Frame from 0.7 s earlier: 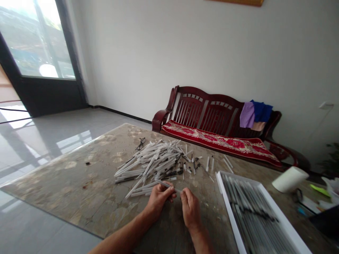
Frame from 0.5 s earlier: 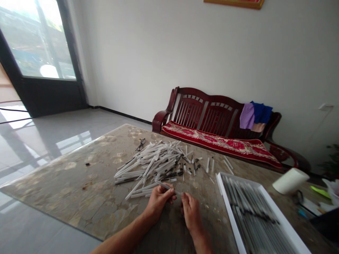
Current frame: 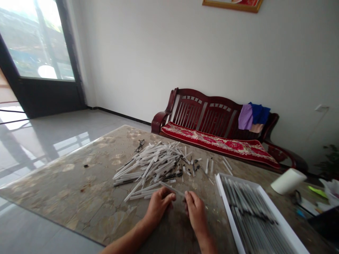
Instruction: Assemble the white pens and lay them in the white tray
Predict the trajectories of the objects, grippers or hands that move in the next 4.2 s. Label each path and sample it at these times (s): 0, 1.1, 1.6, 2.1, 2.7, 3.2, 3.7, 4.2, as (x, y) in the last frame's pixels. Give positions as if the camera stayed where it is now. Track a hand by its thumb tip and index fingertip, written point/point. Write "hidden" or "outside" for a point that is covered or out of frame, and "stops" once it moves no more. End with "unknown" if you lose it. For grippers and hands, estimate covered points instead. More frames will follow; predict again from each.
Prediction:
white pen: (173, 189) (161, 182) (164, 183) (165, 185) (173, 188) (195, 203) (242, 190) hidden
translucent pen cap: hidden (181, 180) (179, 185) (176, 188) (181, 192) (205, 191) hidden hidden
left hand: (176, 194)/(172, 197) (164, 180)/(165, 185) unknown
right hand: (187, 191)/(185, 203) (180, 180)/(178, 183) (182, 187)/(176, 185) (179, 188)/(174, 187) (179, 194)/(180, 188) (204, 192)/(200, 194) (243, 186)/(245, 192) (192, 184)/(188, 184)

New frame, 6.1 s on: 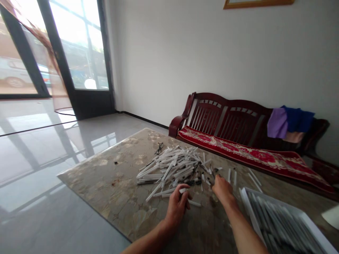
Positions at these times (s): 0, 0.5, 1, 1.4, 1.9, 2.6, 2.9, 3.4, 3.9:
white pen: (185, 190) (177, 182) (176, 182) (177, 182) (183, 188) stops
black ink refill: (211, 177) (207, 184) (199, 195) (200, 196) hidden hidden hidden hidden hidden
small pen tip: hidden hidden hidden hidden hidden hidden (210, 183) (204, 189) (200, 190)
left hand: (189, 191)/(189, 189) (178, 180)/(180, 182) (179, 180)/(179, 183) (181, 181)/(180, 186) (188, 189)/(187, 190) (186, 184)/(184, 186) (186, 184)/(185, 186) (185, 184)/(185, 187) (187, 186)/(186, 187)
right hand: (217, 184)/(215, 182) (215, 192)/(210, 191) (208, 199)/(204, 200) (209, 200)/(204, 201) (204, 195)/(198, 187) (215, 182)/(210, 179) (211, 184)/(207, 183) (205, 189)/(204, 187) (201, 191)/(200, 189)

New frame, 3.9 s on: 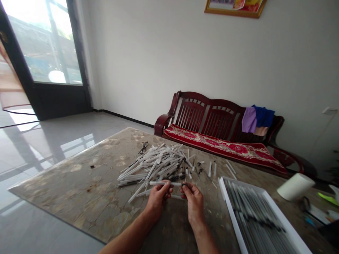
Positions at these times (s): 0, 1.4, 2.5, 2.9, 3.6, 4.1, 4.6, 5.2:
white pen: (166, 183) (169, 187) (171, 189) (171, 191) (176, 191) (264, 217) hidden hidden
white pen: (173, 196) (173, 196) (173, 196) (173, 196) (173, 196) (173, 196) (173, 196) (163, 193)
left hand: (171, 182)/(170, 183) (174, 186)/(174, 188) (176, 188)/(175, 193) (176, 189)/(175, 191) (180, 193)/(178, 191) (183, 205)/(184, 209) (165, 218)/(168, 223) (170, 193)/(170, 196)
right hand: (183, 185)/(183, 184) (186, 187)/(183, 197) (187, 192)/(185, 204) (186, 192)/(184, 205) (187, 198)/(185, 202) (265, 212)/(266, 219) (197, 200)/(194, 197) (179, 199)/(175, 201)

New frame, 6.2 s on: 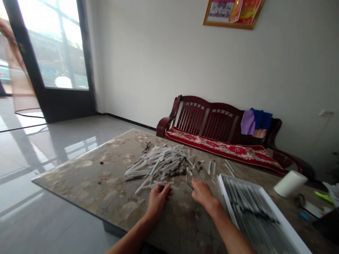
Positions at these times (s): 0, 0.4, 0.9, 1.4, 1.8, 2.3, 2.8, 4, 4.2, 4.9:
white pen: (163, 184) (169, 185) (170, 187) (176, 183) (167, 181) (174, 185) (174, 185) (177, 188) stops
black ink refill: (190, 186) (198, 184) (192, 186) (189, 183) hidden hidden hidden hidden hidden hidden
small pen tip: hidden hidden hidden hidden hidden hidden (203, 179) (189, 192) (190, 193) hidden
left hand: (171, 183)/(170, 187) (174, 183)/(174, 186) (173, 185)/(174, 187) (174, 183)/(173, 185) (170, 180)/(169, 182) (177, 184)/(175, 186) (177, 185)/(176, 186) (180, 187)/(177, 187) stops
right hand: (198, 190)/(192, 187) (200, 183)/(199, 184) (194, 184)/(194, 186) (185, 190)/(185, 182) (204, 174)/(200, 169) (206, 175)/(201, 175) (202, 181)/(200, 180) (190, 192)/(189, 192) (190, 191)/(188, 195) (190, 193)/(187, 196)

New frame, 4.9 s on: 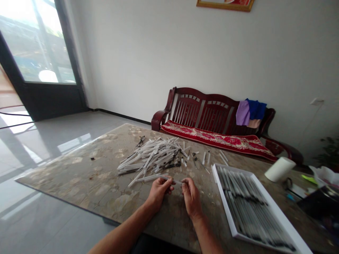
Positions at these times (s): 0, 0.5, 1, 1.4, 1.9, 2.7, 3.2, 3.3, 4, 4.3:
white pen: (171, 180) (172, 181) (172, 183) (174, 183) (172, 181) (171, 181) (168, 181) (164, 176) (169, 177) (169, 179)
translucent pen cap: hidden hidden hidden hidden hidden (188, 166) (187, 168) (187, 172) (182, 181) (181, 183)
left hand: (174, 179)/(172, 180) (174, 180)/(172, 180) (175, 180)/(173, 181) (176, 182)/(174, 182) (176, 181)/(174, 180) (173, 180)/(172, 172) (173, 180)/(170, 176) (168, 175)/(167, 174) (168, 174)/(170, 176) (169, 176)/(170, 178)
right hand: (183, 183)/(181, 186) (183, 183)/(182, 192) (184, 182)/(181, 193) (184, 183)/(184, 195) (182, 181)/(181, 190) (189, 167)/(188, 167) (186, 168)/(186, 169) (187, 172)/(186, 172) (184, 184)/(179, 181) (182, 185)/(179, 183)

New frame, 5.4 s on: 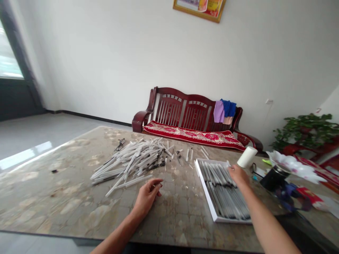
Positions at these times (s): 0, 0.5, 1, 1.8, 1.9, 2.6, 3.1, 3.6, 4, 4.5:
white pen: (139, 181) (139, 181) (131, 181) (139, 174) (140, 175) (139, 176) (139, 176) (139, 177) (145, 178) (147, 180)
left hand: (162, 184)/(164, 181) (165, 191)/(169, 193) (149, 180)/(152, 181) (149, 177)/(152, 178) (148, 177)/(151, 178) (144, 174)/(145, 176) (144, 173)/(145, 176) (144, 173)/(145, 177) (154, 177)/(153, 180) (155, 177)/(155, 180)
right hand: (228, 167)/(228, 170) (205, 166)/(204, 164) (155, 176)/(156, 169) (168, 167)/(167, 163) (169, 168)/(168, 163) (172, 191)/(167, 194) (172, 191)/(166, 191) (173, 193)/(167, 191) (172, 193)/(166, 191) (160, 184)/(159, 177)

